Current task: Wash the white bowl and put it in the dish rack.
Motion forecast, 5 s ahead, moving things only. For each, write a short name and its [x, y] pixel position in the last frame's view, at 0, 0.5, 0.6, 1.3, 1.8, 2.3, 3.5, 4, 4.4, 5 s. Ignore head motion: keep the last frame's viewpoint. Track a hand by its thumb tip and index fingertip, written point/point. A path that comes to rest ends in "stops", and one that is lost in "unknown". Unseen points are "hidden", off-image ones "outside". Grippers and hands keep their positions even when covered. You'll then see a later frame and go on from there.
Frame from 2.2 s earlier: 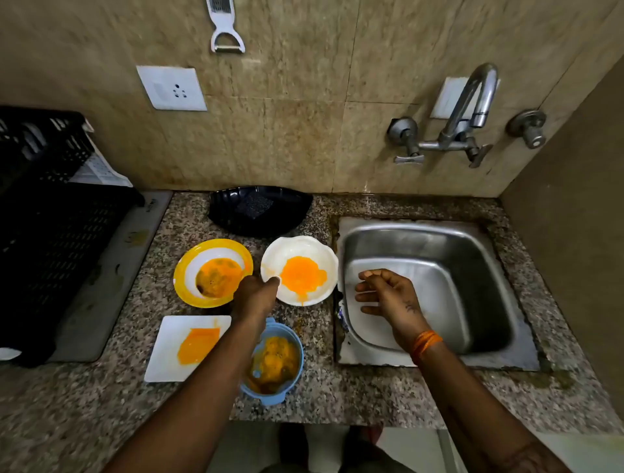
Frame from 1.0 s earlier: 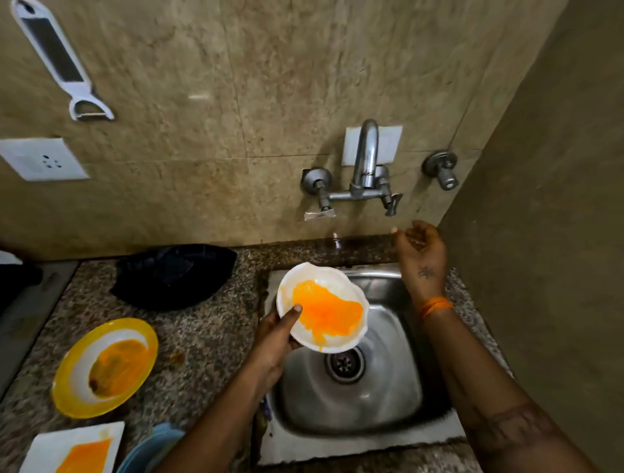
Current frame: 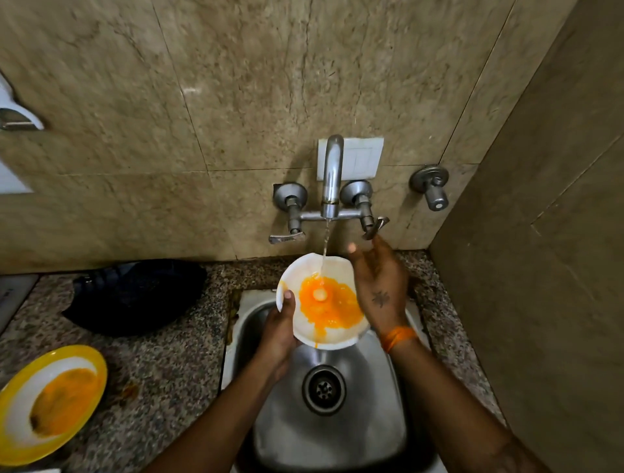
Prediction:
white scalloped bowl: [324, 301] [335, 288] [322, 287] [333, 293] [328, 286] [323, 275] [314, 288] [317, 295] [327, 314] [321, 313]
left hand: [292, 290]/[305, 292] [298, 276]/[310, 288] [287, 275]/[303, 284] [302, 274]/[313, 284] [297, 269]/[309, 281] [302, 273]/[309, 278] [308, 302]/[297, 293] [288, 288]/[291, 283] [299, 311]/[305, 291] [298, 298]/[299, 284]
right hand: [353, 247]/[358, 241] [288, 327]/[297, 292] [295, 346]/[299, 304] [314, 352]/[315, 282] [325, 350]/[318, 310] [346, 317]/[334, 301] [327, 332]/[318, 312] [353, 331]/[341, 326] [374, 318]/[350, 287] [322, 379]/[300, 341]

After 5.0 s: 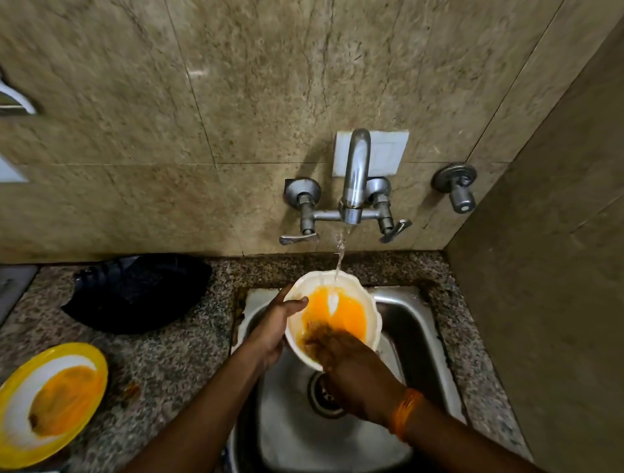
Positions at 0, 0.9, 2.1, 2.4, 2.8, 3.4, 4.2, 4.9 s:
white scalloped bowl: [332, 319] [323, 376] [339, 295] [324, 290] [327, 293] [331, 288] [326, 304] [331, 281]
left hand: [309, 303]/[309, 286] [286, 351]/[297, 343] [318, 279]/[317, 274] [306, 282]/[300, 270] [307, 290]/[298, 270] [310, 297]/[301, 262] [289, 271]/[308, 277] [304, 279]/[303, 268]
right hand: [331, 387]/[309, 347] [341, 369]/[335, 357] [325, 315]/[341, 281] [326, 337]/[334, 298] [312, 357]/[324, 312] [325, 364]/[335, 315] [358, 350]/[342, 336] [320, 353]/[313, 311]

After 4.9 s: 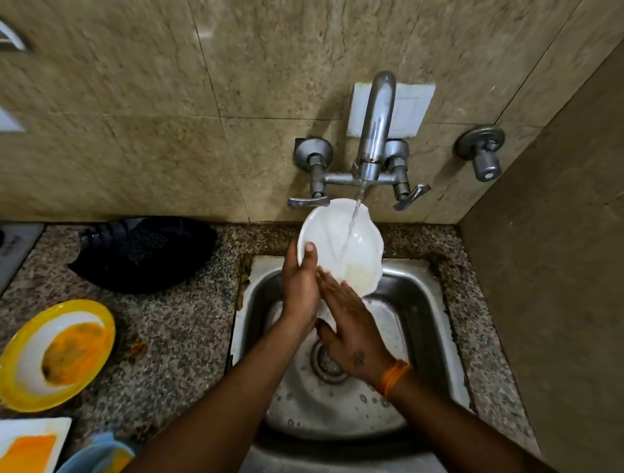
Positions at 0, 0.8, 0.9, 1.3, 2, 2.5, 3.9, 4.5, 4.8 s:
white scalloped bowl: [340, 248] [335, 259] [335, 261] [346, 249] [348, 287] [349, 259] [338, 295] [346, 297] [337, 305]
left hand: [312, 245]/[312, 233] [304, 252]/[301, 239] [305, 250]/[306, 239] [335, 259]/[313, 240] [319, 267]/[324, 262] [327, 250]/[317, 237] [300, 252]/[312, 269] [324, 322]/[326, 305] [327, 314]/[328, 295]
right hand: [325, 320]/[320, 278] [330, 339]/[323, 294] [349, 330]/[330, 290] [328, 297]/[331, 270] [341, 322]/[349, 266] [366, 306]/[357, 289] [367, 304]/[365, 289] [312, 294]/[319, 262] [349, 244]/[340, 251]

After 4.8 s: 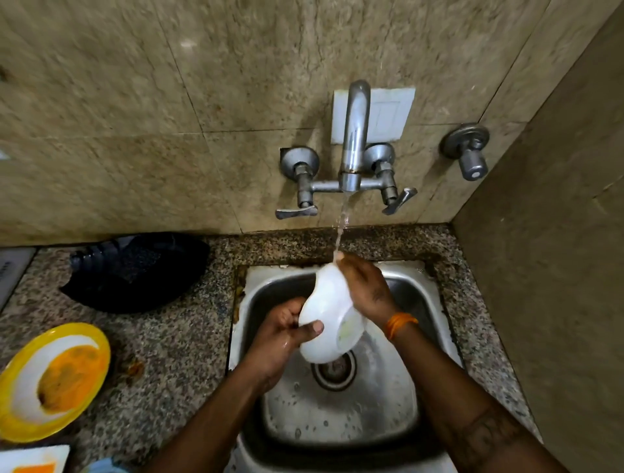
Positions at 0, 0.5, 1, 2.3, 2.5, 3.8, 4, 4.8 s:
white scalloped bowl: [332, 314] [330, 316] [355, 264] [309, 279] [336, 276] [346, 279] [329, 320] [343, 280]
left hand: [322, 324]/[323, 305] [321, 299]/[330, 286] [360, 210]/[354, 215] [280, 257]/[308, 260] [299, 258]/[323, 254] [344, 279]/[344, 250] [381, 268]/[379, 269] [306, 260]/[329, 258]
right hand: [341, 251]/[332, 259] [344, 257]/[352, 278] [402, 233]/[384, 268] [324, 291]/[340, 249] [301, 291]/[308, 251] [354, 274]/[353, 258] [364, 280]/[355, 287] [341, 326]/[338, 311]

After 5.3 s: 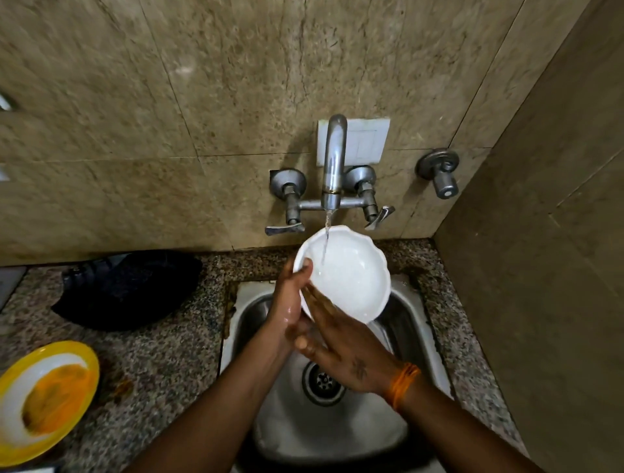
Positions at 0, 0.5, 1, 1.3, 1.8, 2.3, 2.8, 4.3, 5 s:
white scalloped bowl: [342, 275] [332, 279] [333, 289] [317, 303] [311, 295] [306, 325] [289, 342] outside outside
left hand: [315, 263]/[318, 255] [303, 268]/[302, 260] [308, 278]/[306, 274] [286, 291]/[287, 279] [279, 297]/[285, 290] [260, 313]/[272, 314] [251, 356]/[261, 341] outside outside
right hand: [295, 334]/[304, 282] [337, 327]/[321, 303] [360, 336]/[346, 317] [352, 347]/[339, 326] [349, 337]/[332, 326] [333, 341]/[322, 329] [369, 290]/[377, 271] [2, 362]/[29, 341] outside

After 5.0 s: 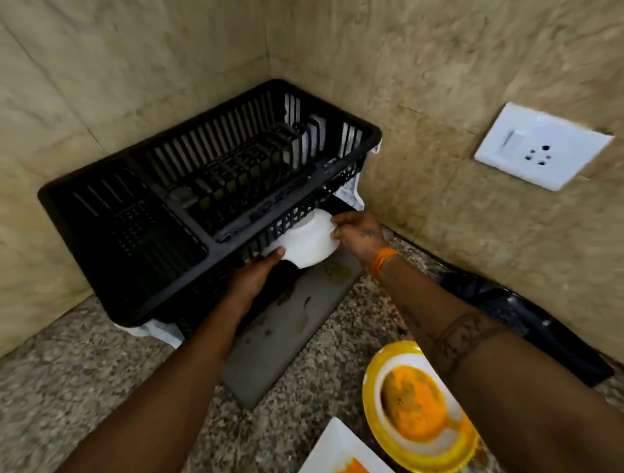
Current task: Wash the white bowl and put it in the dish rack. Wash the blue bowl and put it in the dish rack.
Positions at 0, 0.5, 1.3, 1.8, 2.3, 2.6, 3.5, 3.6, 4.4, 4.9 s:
white scalloped bowl: [305, 240] [311, 232] [302, 225] [302, 225] [302, 225] [302, 225] hidden hidden hidden hidden
left hand: [287, 243]/[267, 242] [289, 239]/[285, 249] [385, 360]/[384, 347] outside outside outside outside outside outside outside
right hand: [334, 235]/[332, 225] [318, 203]/[318, 210] [453, 338]/[438, 336] outside outside outside outside outside outside outside

